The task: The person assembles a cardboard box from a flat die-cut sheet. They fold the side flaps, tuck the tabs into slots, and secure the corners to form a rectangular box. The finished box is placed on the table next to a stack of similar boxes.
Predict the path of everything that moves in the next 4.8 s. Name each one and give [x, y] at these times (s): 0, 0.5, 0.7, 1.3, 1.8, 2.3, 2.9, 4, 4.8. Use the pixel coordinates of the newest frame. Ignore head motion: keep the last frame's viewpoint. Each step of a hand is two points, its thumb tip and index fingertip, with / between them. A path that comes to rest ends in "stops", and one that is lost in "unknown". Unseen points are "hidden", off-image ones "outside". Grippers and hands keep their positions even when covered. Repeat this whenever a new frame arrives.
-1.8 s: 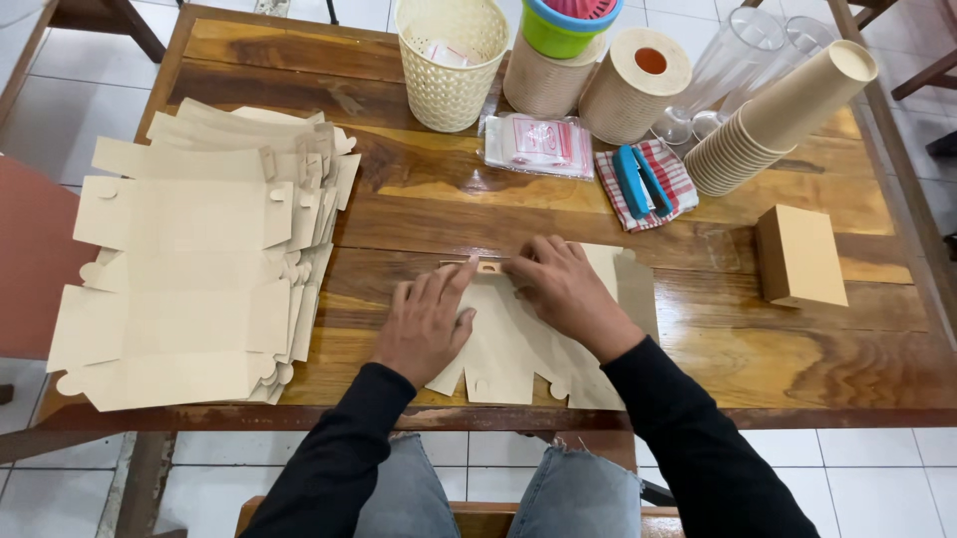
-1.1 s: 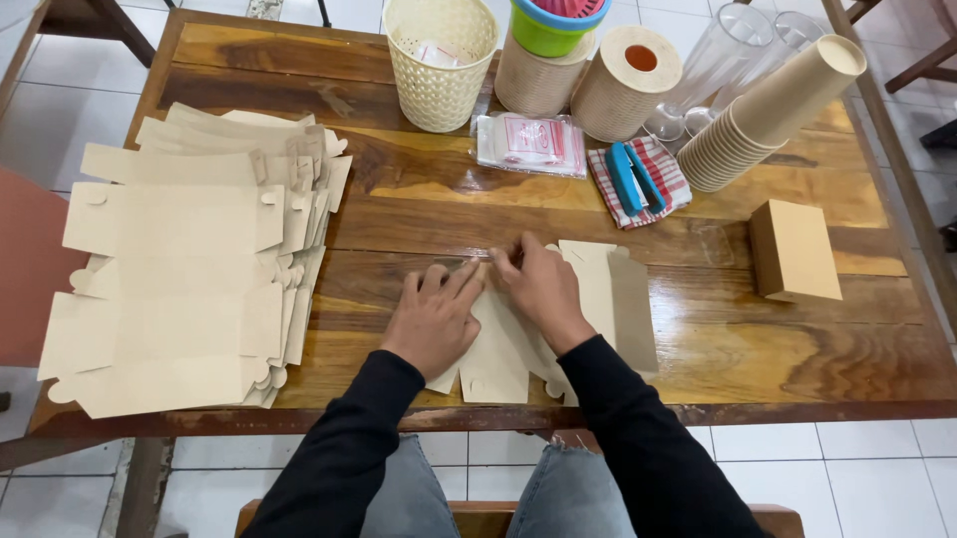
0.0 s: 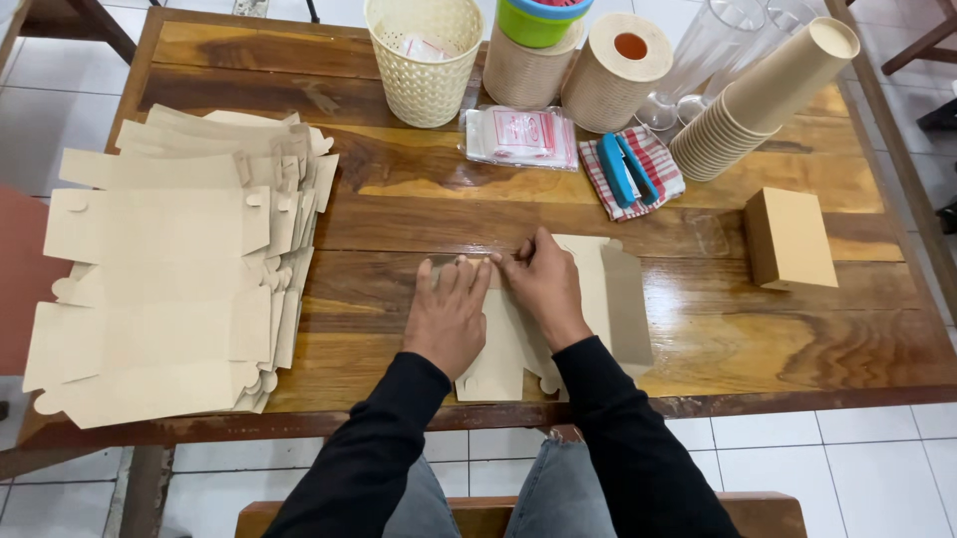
flat die-cut cardboard box sheet: [528, 321] [529, 320] [530, 320] [532, 320] [506, 321] stops
left hand: [472, 312]/[483, 263] [471, 311]/[469, 262] [472, 314]/[467, 259] [476, 309]/[499, 280] [484, 320]/[474, 284] [505, 335]/[496, 278] [500, 349]/[507, 273] [504, 347]/[505, 268] [514, 349]/[511, 271]
right hand: [500, 259]/[523, 258] [515, 257]/[532, 257] [519, 248]/[535, 257] [538, 292]/[544, 281] [538, 312]/[545, 268] [530, 312]/[525, 262] [520, 266]/[536, 265] [528, 273]/[549, 268] [534, 277]/[550, 271]

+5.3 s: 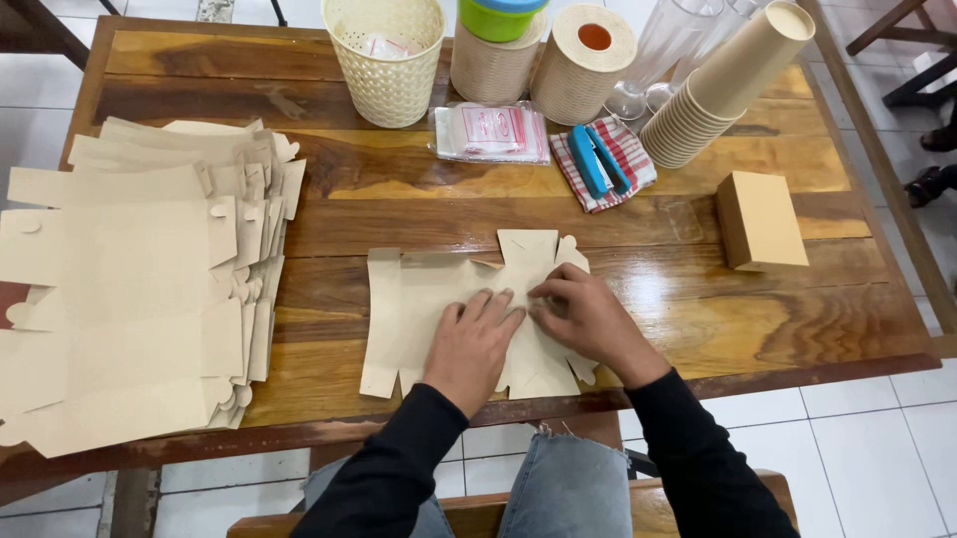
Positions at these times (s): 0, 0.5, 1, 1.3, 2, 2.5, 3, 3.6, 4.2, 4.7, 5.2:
flat die-cut cardboard box sheet: [480, 318] [458, 321] [461, 320] [460, 323] [457, 323] [456, 323] [460, 323] [461, 322] [461, 323] [445, 323] [442, 324]
left hand: [496, 343]/[521, 317] [492, 344]/[488, 321] [492, 343]/[484, 276] [488, 346]/[484, 263] [493, 347]/[495, 280] [497, 346]/[503, 271] [482, 326]/[500, 270] [491, 345]/[475, 313] [491, 345]/[502, 303] [484, 350]/[514, 299] [509, 330]/[529, 283]
right hand: [536, 314]/[532, 301] [538, 300]/[542, 287] [537, 300]/[508, 231] [531, 298]/[524, 294] [509, 267]/[534, 265] [512, 267]/[540, 263] [527, 268]/[546, 262] [562, 284]/[557, 277] [560, 295]/[564, 280] [546, 306]/[546, 233] [545, 300]/[542, 287]

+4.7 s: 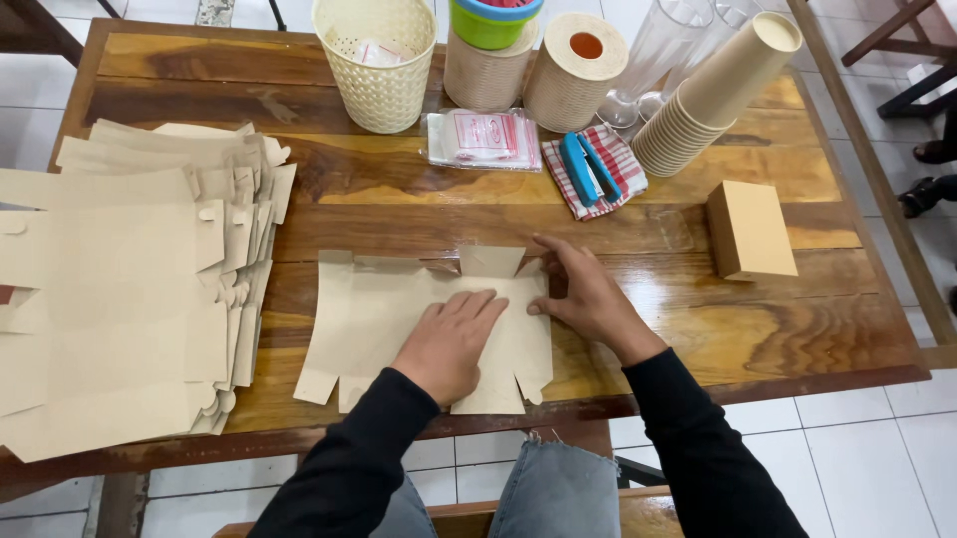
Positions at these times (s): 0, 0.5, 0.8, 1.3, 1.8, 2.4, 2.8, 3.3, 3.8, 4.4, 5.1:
flat die-cut cardboard box sheet: [432, 330] [430, 331] [429, 331] [428, 331] [429, 332] [426, 334] [442, 340] [480, 344] [493, 343] [499, 336] [498, 335]
left hand: [472, 357]/[503, 307] [497, 338]/[518, 290] [499, 332]/[523, 290] [499, 332]/[524, 291] [497, 333]/[517, 298] [483, 332]/[476, 299] [440, 337]/[461, 288] [498, 411]/[483, 353] [415, 337]/[409, 315] [404, 315]/[412, 277] [405, 319]/[403, 300]
right hand: [534, 314]/[535, 240] [533, 307]/[530, 295] [527, 281]/[542, 277] [534, 274]/[561, 268] [542, 273]/[563, 267] [537, 284]/[549, 269] [463, 387]/[477, 340] [483, 348]/[493, 318] [501, 363]/[477, 324] [527, 344]/[489, 319] [446, 312]/[447, 305]

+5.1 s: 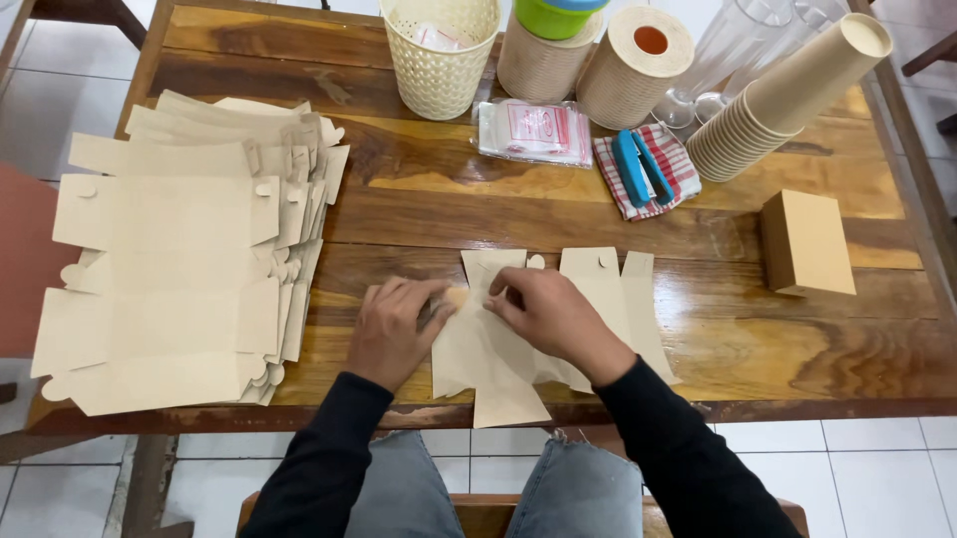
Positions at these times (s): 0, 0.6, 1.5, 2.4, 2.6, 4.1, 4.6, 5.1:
flat die-cut cardboard box sheet: [541, 330] [534, 329] [532, 329] [514, 323] stops
left hand: [449, 308]/[448, 289] [445, 311]/[429, 268] [443, 308]/[426, 297] [447, 320]/[441, 313] [443, 317]/[444, 310] [440, 327]/[458, 303] [439, 328]/[466, 294] [440, 328]/[464, 292]
right hand: [491, 304]/[491, 297] [452, 290]/[474, 289] [461, 289]/[486, 285] [511, 313]/[511, 279] [507, 311]/[486, 243] [476, 284]/[495, 279] [493, 285]/[509, 283] [496, 283]/[511, 281]

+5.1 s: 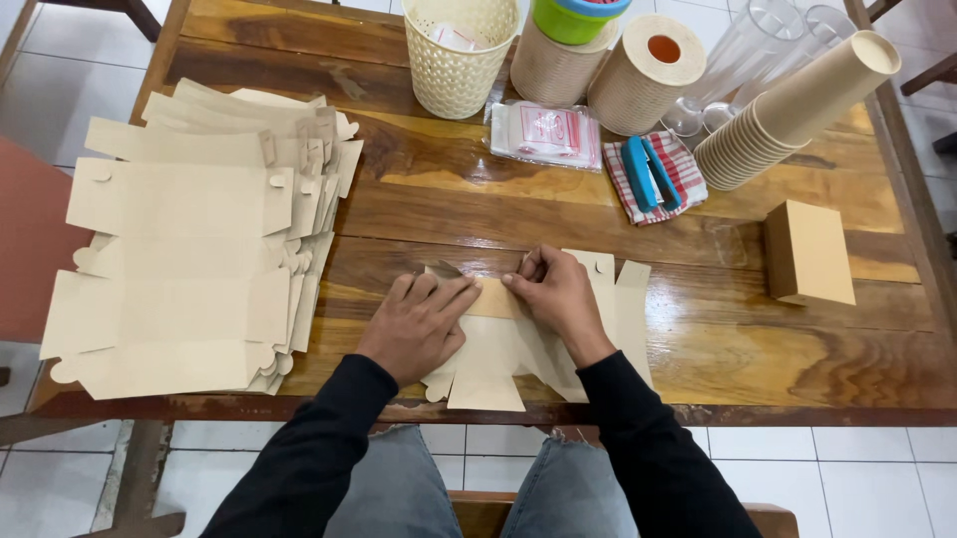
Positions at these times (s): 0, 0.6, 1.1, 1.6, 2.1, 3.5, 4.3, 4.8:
flat die-cut cardboard box sheet: [523, 324] [525, 324] [525, 324] [522, 317] [520, 315] [518, 317] [519, 317] [494, 321]
left hand: [450, 323]/[476, 288] [457, 321]/[449, 315] [471, 330]/[465, 304] [460, 317]/[467, 293] [459, 315]/[470, 297] [493, 315]/[520, 297] [489, 311]/[504, 300] [484, 327]/[490, 305]
right hand: [506, 281]/[521, 279] [553, 288]/[553, 280] [541, 317]/[527, 312] [544, 304]/[545, 252] [539, 305]/[538, 274] [536, 275]/[560, 274] [546, 273]/[561, 273] [574, 327]/[575, 307]

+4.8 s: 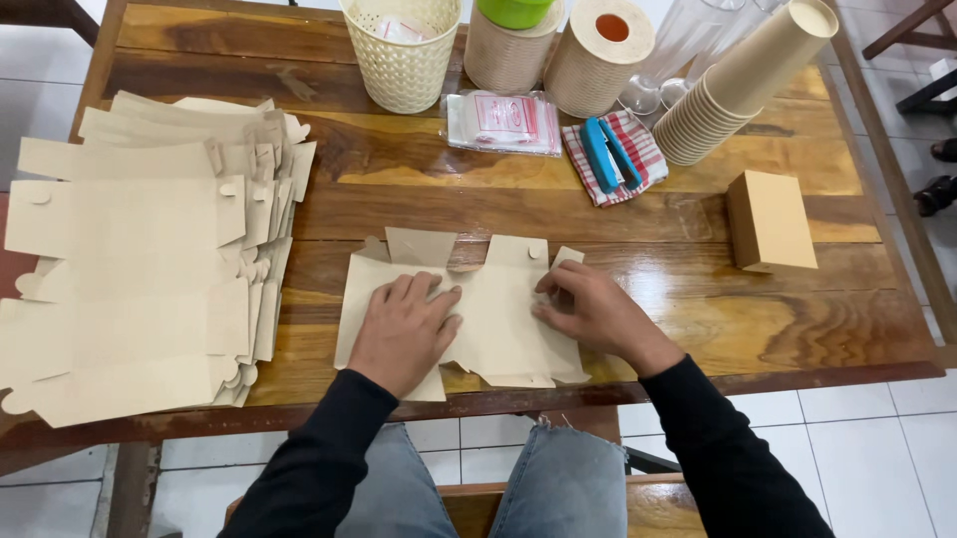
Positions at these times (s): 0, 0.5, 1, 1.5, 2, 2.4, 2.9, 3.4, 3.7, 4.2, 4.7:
flat die-cut cardboard box sheet: [461, 314] [455, 317] [455, 317] [455, 318] [454, 318] [455, 317] [455, 318] [455, 318] [455, 317] [451, 320] [437, 319]
left hand: [451, 321]/[456, 299] [468, 331]/[483, 307] [471, 334]/[490, 269] [469, 336]/[496, 289] [470, 333]/[490, 274] [492, 316]/[500, 275] [492, 312]/[489, 270] [476, 316]/[481, 292] [481, 319]/[490, 304] [500, 333]/[487, 287] [503, 338]/[515, 305]
right hand: [540, 313]/[540, 294] [530, 318]/[520, 230] [535, 314]/[523, 289] [515, 264]/[529, 268] [525, 270]/[549, 263] [518, 266]/[548, 266] [536, 267]/[554, 263] [552, 256]/[565, 266] [558, 271]/[568, 280] [554, 296]/[569, 285] [551, 303]/[552, 249]

